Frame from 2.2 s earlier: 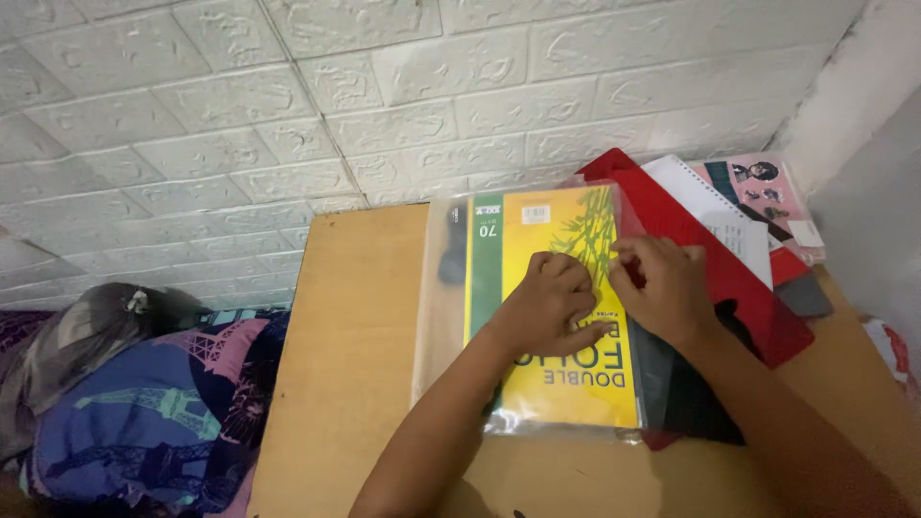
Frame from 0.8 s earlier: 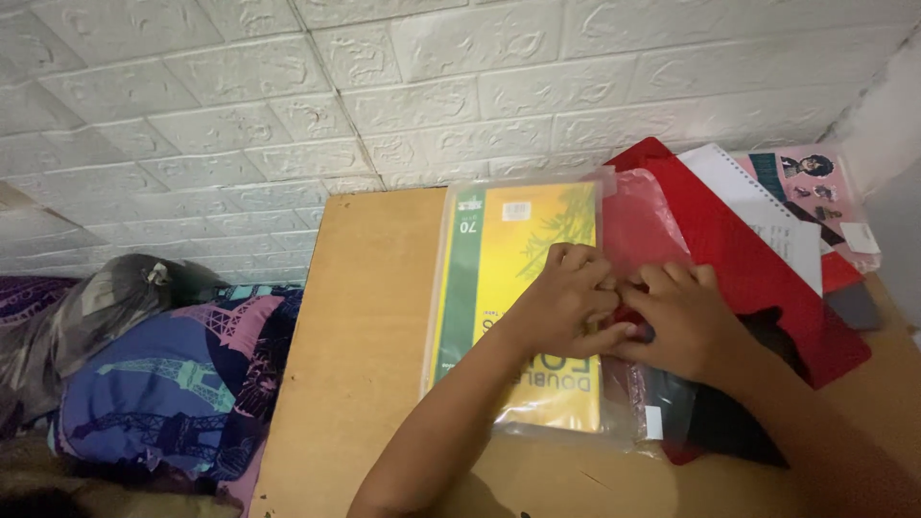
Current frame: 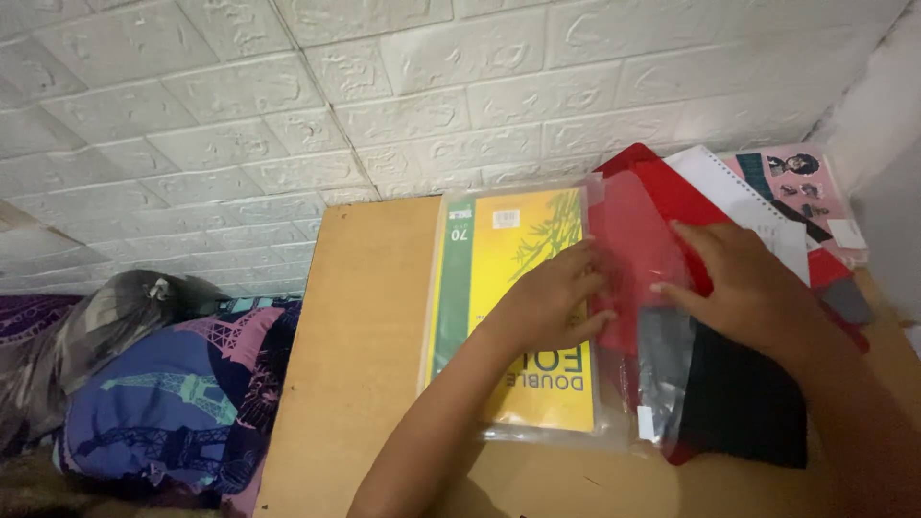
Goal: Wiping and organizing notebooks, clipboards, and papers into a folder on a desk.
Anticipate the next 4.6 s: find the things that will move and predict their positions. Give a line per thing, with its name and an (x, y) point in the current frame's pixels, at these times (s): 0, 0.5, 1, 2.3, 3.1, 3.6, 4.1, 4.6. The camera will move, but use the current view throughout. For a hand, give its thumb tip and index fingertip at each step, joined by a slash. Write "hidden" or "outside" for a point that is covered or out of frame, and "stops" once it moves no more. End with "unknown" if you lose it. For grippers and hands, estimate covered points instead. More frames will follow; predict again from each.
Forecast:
left hand: (609, 320)/(603, 285) (600, 284)/(595, 260) (556, 291)/(546, 286) (553, 292)/(540, 273) (550, 294)/(538, 283) (540, 307)/(520, 303) (549, 291)/(532, 294) (543, 295)/(537, 291)
right hand: (657, 291)/(679, 225) (616, 304)/(612, 292) (601, 309)/(599, 295) (601, 309)/(601, 298) (592, 322)/(598, 304) (583, 329)/(586, 311) (589, 322)/(596, 314) (592, 322)/(600, 311)

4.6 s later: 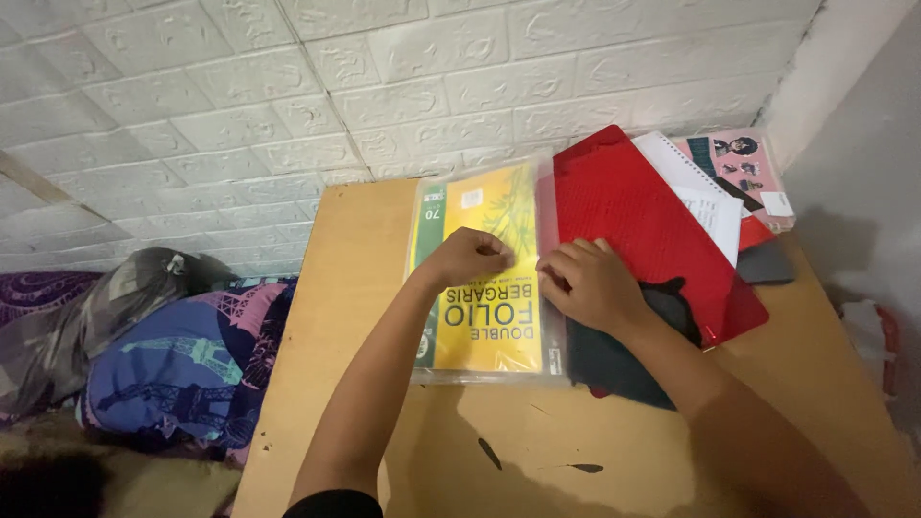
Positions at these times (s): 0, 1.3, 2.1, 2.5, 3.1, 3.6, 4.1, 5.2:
clear plastic folder with yellow folio paper pack: (484, 270) (488, 273) (481, 270) (480, 265) (396, 275) (366, 274) (376, 275) (376, 275)
dark gray folded wiping cloth: (630, 345) (630, 345) (643, 339) (653, 287) (653, 287) (656, 308) (807, 167) outside
translucent red clipboard: (642, 248) (642, 248) (642, 248) (642, 248) (642, 248) (642, 248) (629, 255) (778, 110)
left hand: (508, 263)/(504, 262) (519, 269)/(494, 277) (435, 262)/(404, 233) (442, 264)/(402, 234) (347, 255)/(322, 233) (450, 285)/(432, 237) (532, 210)/(484, 182) (636, 162)/(633, 138)
right hand: (540, 279)/(548, 270) (545, 283)/(549, 274) (611, 318)/(615, 257) (530, 275)/(501, 251) (526, 271)/(515, 255) (631, 296)/(645, 244) (835, 124)/(867, 125) outside

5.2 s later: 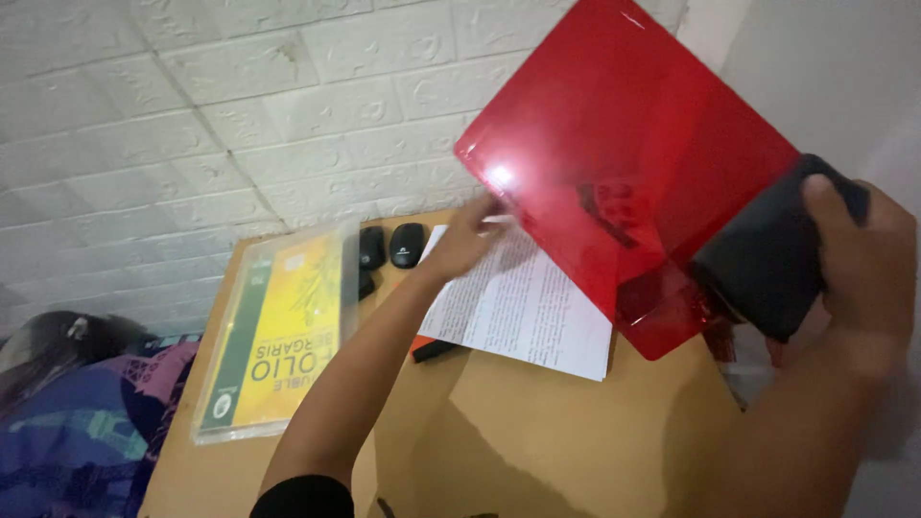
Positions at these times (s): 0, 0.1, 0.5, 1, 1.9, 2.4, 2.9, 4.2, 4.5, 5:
dark gray folded wiping cloth: (774, 248) (791, 247) (778, 243) (744, 257) (703, 285) (552, 282) (574, 263) (487, 269) (468, 256) (427, 298)
translucent red clipboard: (633, 173) (654, 165) (663, 171) (634, 214) (607, 275) stops
stack of printed white papers: (518, 299) (520, 301) (511, 306) (438, 271) (467, 332) (450, 331) (451, 320) (431, 294) stops
single white sheet with writing on one side: hidden hidden hidden hidden (462, 332) (447, 330) (450, 320) (501, 358) (505, 359) (510, 348)
left hand: (513, 221)/(515, 198) (542, 289)/(539, 230) (543, 286)/(525, 235) (378, 209)/(385, 216) (431, 397)/(443, 378) (433, 388)/(431, 376) (404, 364)/(405, 355) (439, 388)/(446, 324) (441, 386)/(447, 323) (444, 384)/(445, 331)
right hand: (809, 192)/(808, 197) (832, 184)/(826, 195) (837, 180)/(835, 204) (787, 195)/(793, 211) (719, 227)/(745, 238) (574, 229)/(590, 231) (604, 213)/(616, 213) (454, 302)/(466, 257) (450, 294)/(453, 250) (423, 329)/(416, 298)

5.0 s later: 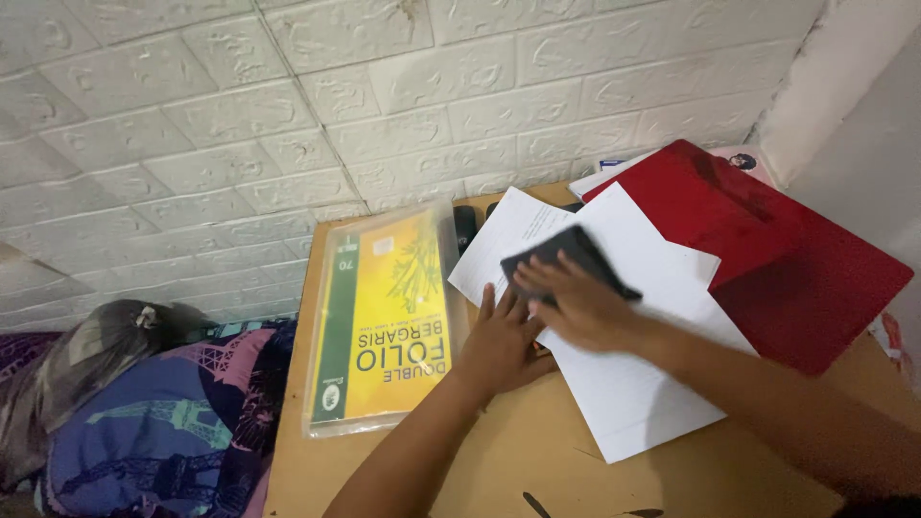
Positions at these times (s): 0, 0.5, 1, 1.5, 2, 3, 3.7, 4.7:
dark gray folded wiping cloth: (564, 276) (612, 325) (560, 429) (552, 423) (817, 213) (616, 300) (662, 262) (706, 213)
single white sheet with writing on one side: (630, 328) (621, 318) (639, 309) (628, 308) (655, 317) (612, 381) (521, 288) (562, 196)
left hand: (552, 366)/(548, 311) (547, 362)/(549, 299) (546, 354)/(550, 281) (608, 215)/(579, 198) (587, 253)/(596, 241) (529, 277)/(544, 262) (402, 215)/(418, 225) (428, 225)/(397, 188)
right hand: (534, 309)/(519, 275) (579, 389)/(558, 329) (581, 500)/(535, 472) (586, 500)/(528, 454) (822, 303)/(791, 175) (597, 291)/(582, 275) (651, 251)/(627, 239) (707, 187)/(714, 172)

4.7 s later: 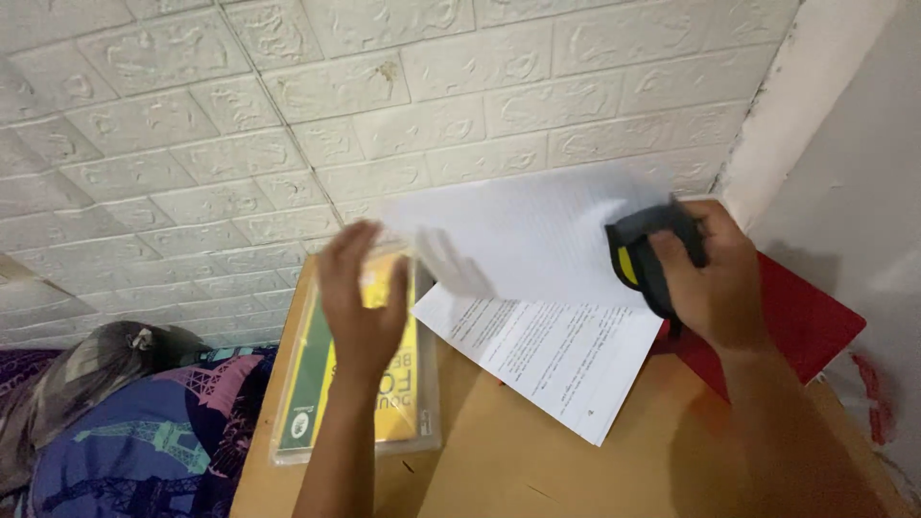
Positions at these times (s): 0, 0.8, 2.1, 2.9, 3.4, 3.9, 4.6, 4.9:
dark gray folded wiping cloth: (655, 259) (664, 239) (532, 275) (556, 383) (518, 261) (571, 330) (549, 365) (532, 288)
single white sheet with writing on one side: (525, 237) (434, 257) (545, 327) (554, 320) (549, 337) (546, 325) (548, 318) (552, 330)
left hand: (394, 260)/(365, 227) (383, 264)/(389, 241) (539, 414)/(488, 330) (518, 403)/(491, 326) (541, 417)/(489, 332) stops
right hand: (655, 235)/(662, 222) (663, 245)/(682, 223) (499, 296)/(513, 255) (546, 425)/(524, 372) (502, 276)/(510, 244) (554, 372)/(544, 318) (544, 409)/(520, 354) (523, 311)/(521, 269)

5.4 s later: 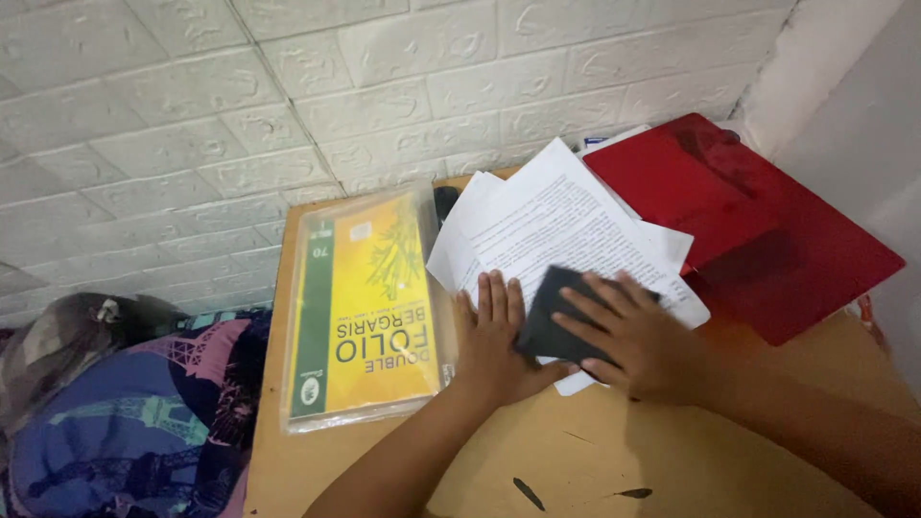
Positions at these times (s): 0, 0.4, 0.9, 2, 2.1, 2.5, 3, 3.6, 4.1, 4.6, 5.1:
dark gray folded wiping cloth: (578, 317) (528, 225) (590, 344) (607, 413) (610, 412) (612, 418) (619, 400) (653, 376) (743, 323) (548, 315) (504, 266)
single white sheet with writing on one side: (571, 266) (575, 285) (578, 267) (607, 269) (605, 267) (578, 173) (514, 256) (536, 268) (563, 305) (566, 314) (568, 320)
left hand: (577, 370)/(516, 283) (584, 375)/(511, 283) (567, 374)/(510, 287) (550, 345)/(587, 314) (539, 333)/(576, 306) (498, 218)/(503, 214) (459, 239)/(446, 242) (460, 259)/(421, 239) (505, 312)/(475, 277) (579, 415)/(545, 346) (583, 412)/(538, 325)
right hand: (584, 367)/(557, 316) (521, 250)/(522, 208) (600, 389)/(574, 340) (622, 454)/(597, 420) (623, 450)/(599, 416) (630, 455)/(604, 427) (636, 439)/(618, 400) (674, 405)/(657, 365) (648, 344)/(629, 317) (537, 322)/(518, 290) (494, 298)/(484, 253)

